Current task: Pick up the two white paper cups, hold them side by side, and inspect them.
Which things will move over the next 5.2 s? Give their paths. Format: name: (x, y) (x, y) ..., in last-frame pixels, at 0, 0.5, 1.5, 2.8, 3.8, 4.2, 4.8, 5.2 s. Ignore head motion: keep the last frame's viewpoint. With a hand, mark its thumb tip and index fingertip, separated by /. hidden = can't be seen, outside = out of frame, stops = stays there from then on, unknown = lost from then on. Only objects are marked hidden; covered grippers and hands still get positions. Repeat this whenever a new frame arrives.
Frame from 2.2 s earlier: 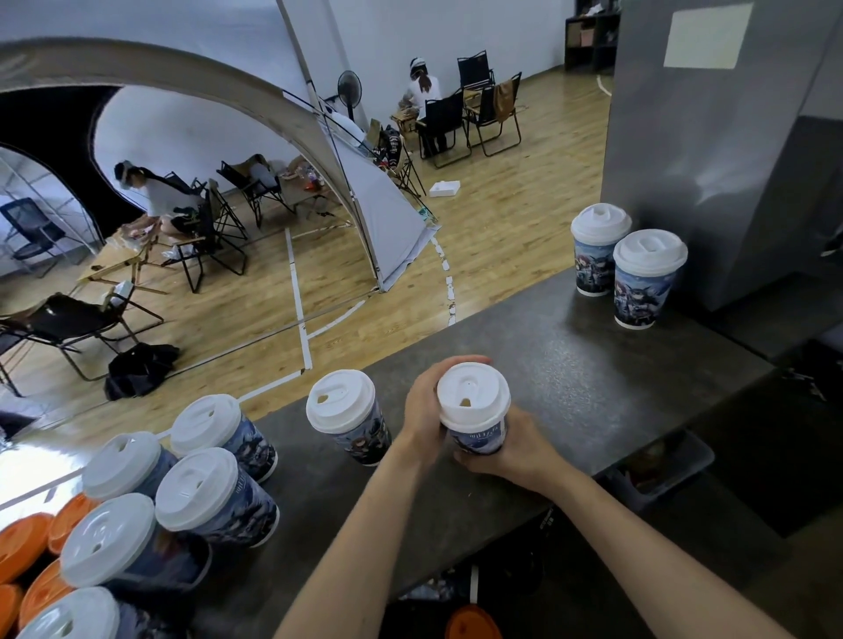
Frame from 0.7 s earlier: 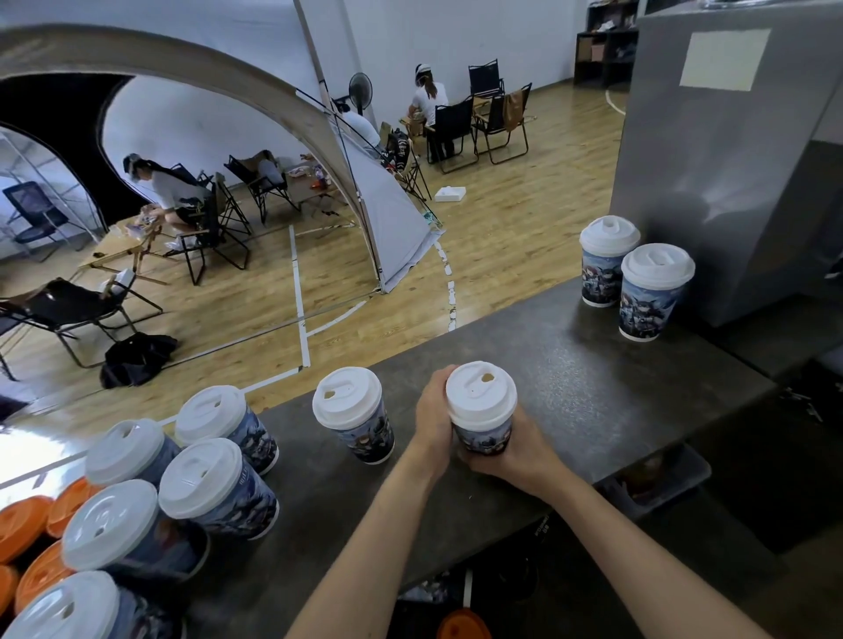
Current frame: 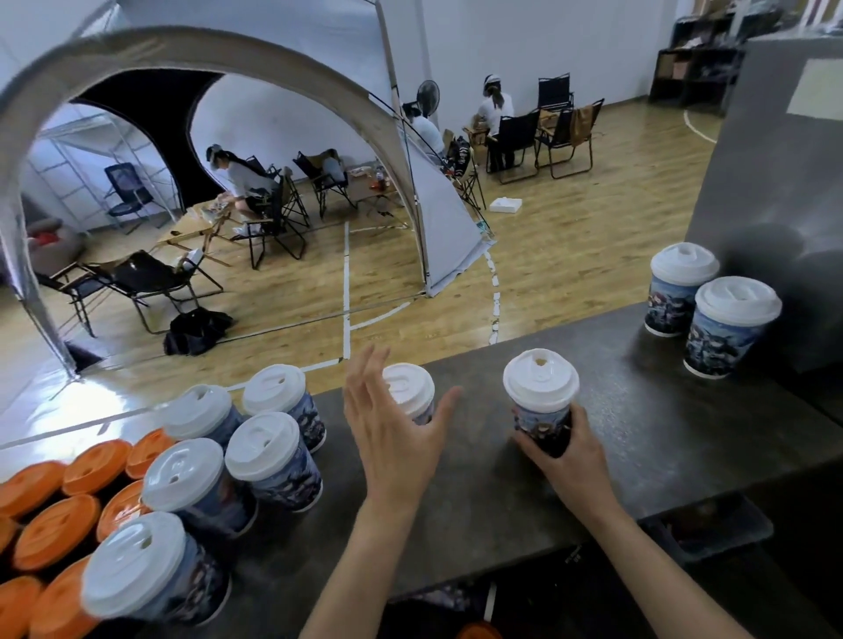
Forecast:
blue printed paper cup with white lid: (410, 394) (408, 427) (423, 459) (421, 460) (422, 466) (428, 465) (433, 464) (439, 465)
left hand: (456, 385)/(389, 348) (444, 449)/(396, 409) (461, 492)/(400, 453) (453, 508)/(413, 441) (463, 487)/(414, 448) (464, 494)/(416, 445) (468, 512)/(418, 447) (470, 513)/(425, 449)
right hand: (515, 441)/(549, 406) (521, 457)/(578, 406) (452, 424)/(437, 443) (451, 421)/(432, 408) (458, 439)/(438, 422) (462, 426)/(434, 417) (462, 430)/(434, 421) (458, 415)/(432, 407)

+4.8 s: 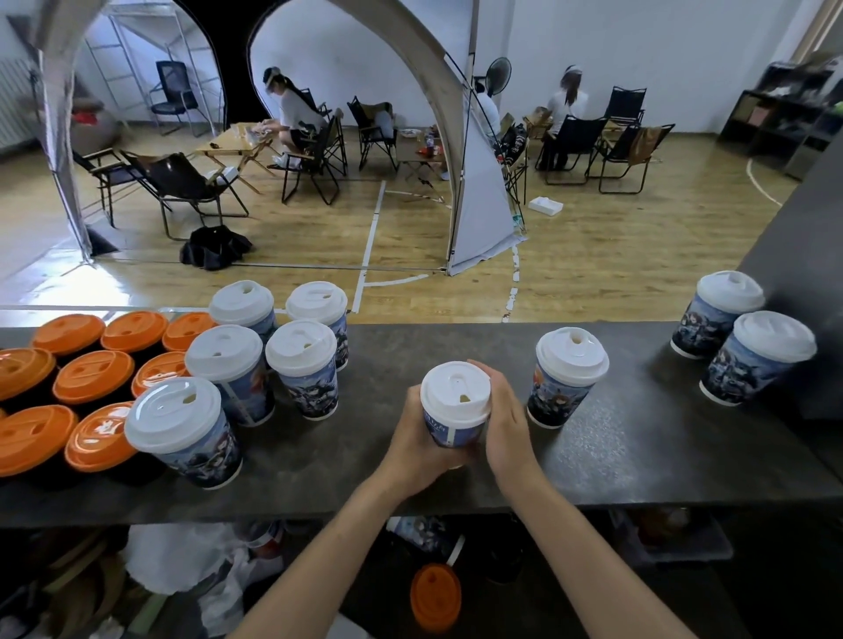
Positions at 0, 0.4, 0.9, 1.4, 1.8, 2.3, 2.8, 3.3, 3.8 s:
left hand: (475, 455)/(440, 389) (477, 456)/(445, 393) (489, 442)/(444, 389) (488, 439)/(438, 398) (477, 443)/(447, 382) (470, 442)/(439, 384) (483, 440)/(441, 387) (477, 450)/(447, 385) (477, 446)/(447, 380)
right hand: (491, 380)/(465, 367) (491, 366)/(469, 353) (489, 372)/(466, 360) (484, 368)/(459, 359) (478, 362)/(452, 353) (487, 357)/(467, 354) (476, 369)/(456, 359) (485, 354)/(456, 354) (494, 349)/(473, 347)

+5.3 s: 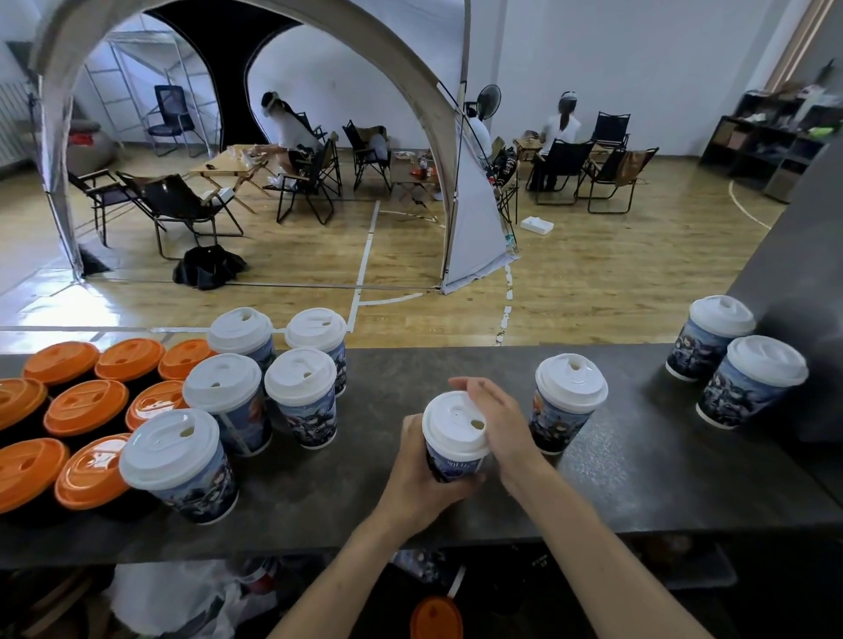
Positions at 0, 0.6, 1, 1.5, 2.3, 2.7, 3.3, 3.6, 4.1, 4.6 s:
blue printed paper cup with white lid: (566, 401) (566, 401) (566, 399) (575, 263) outside outside outside outside outside outside
blue printed paper cup with white lid: (456, 436) (454, 438) (457, 424) (481, 268) outside outside outside outside outside outside
left hand: (482, 474)/(444, 412) (478, 476)/(446, 415) (482, 459)/(450, 406) (519, 246)/(505, 243) outside outside outside outside outside outside
right hand: (468, 386)/(448, 388) (496, 430)/(480, 436) (522, 434)/(583, 406) (561, 264)/(556, 250) outside outside outside outside outside outside

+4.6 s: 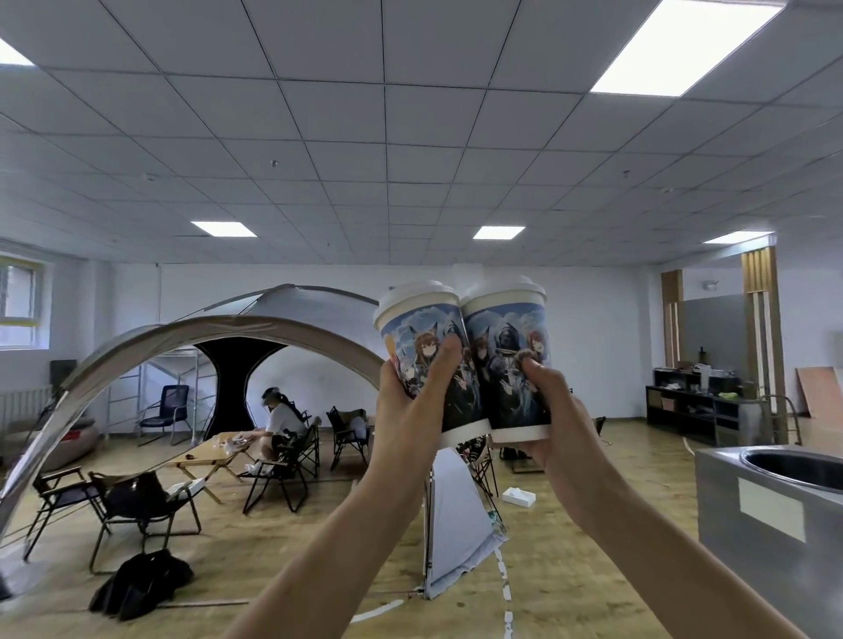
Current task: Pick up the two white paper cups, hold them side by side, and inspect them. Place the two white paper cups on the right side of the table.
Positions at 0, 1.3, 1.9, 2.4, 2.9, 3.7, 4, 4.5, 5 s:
blue printed paper cup with white lid: (511, 358) (541, 613) outside outside outside outside outside stops
blue printed paper cup with white lid: (433, 364) outside outside outside outside outside outside stops
left hand: (466, 345)/(436, 340) outside/(421, 617) outside/(516, 626) outside outside outside outside outside outside
right hand: (509, 364)/(495, 368) (533, 610)/(554, 591) outside outside outside outside outside outside outside

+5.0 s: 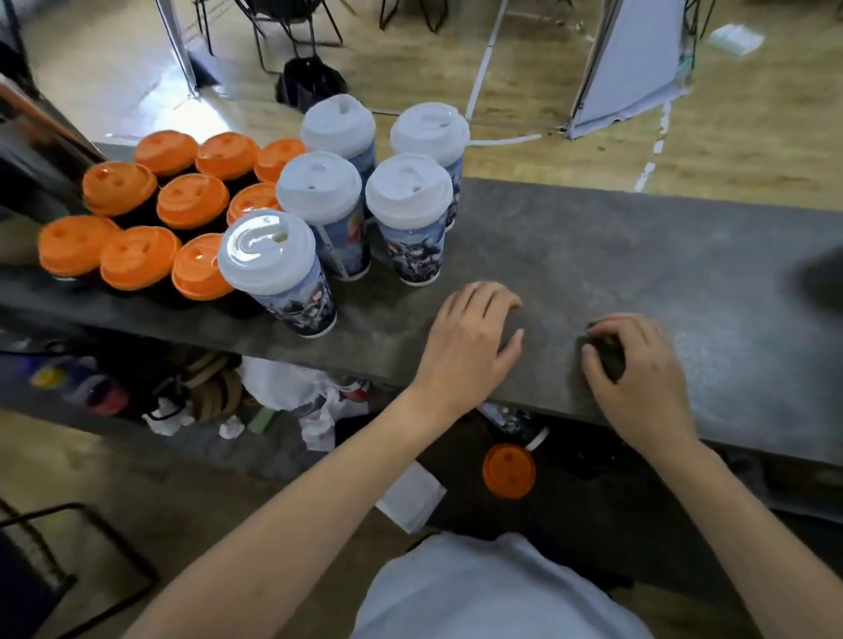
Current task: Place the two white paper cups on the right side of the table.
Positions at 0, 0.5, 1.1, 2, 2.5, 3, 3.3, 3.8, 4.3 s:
blue printed paper cup with white lid: (411, 216) (418, 221) (650, 295) (743, 310) (738, 305) (734, 304) (748, 311) (761, 296) (749, 306)
blue printed paper cup with white lid: (432, 148) (432, 148) (432, 148) (469, 163) (576, 206) (733, 214) stops
left hand: (516, 327)/(511, 305) (448, 224)/(422, 178) (610, 149)/(562, 101) (470, 178)/(495, 113) (576, 223)/(597, 178) (745, 251)/(720, 180) outside outside/(833, 239) (760, 244)/(819, 252)
right hand: (588, 352)/(592, 339) (585, 356)/(586, 339) (591, 331)/(632, 289) (675, 341)/(735, 301) (679, 335)/(740, 293) (681, 332)/(753, 291) (687, 340)/(780, 290) (685, 335)/(772, 294) (673, 335)/(762, 286)

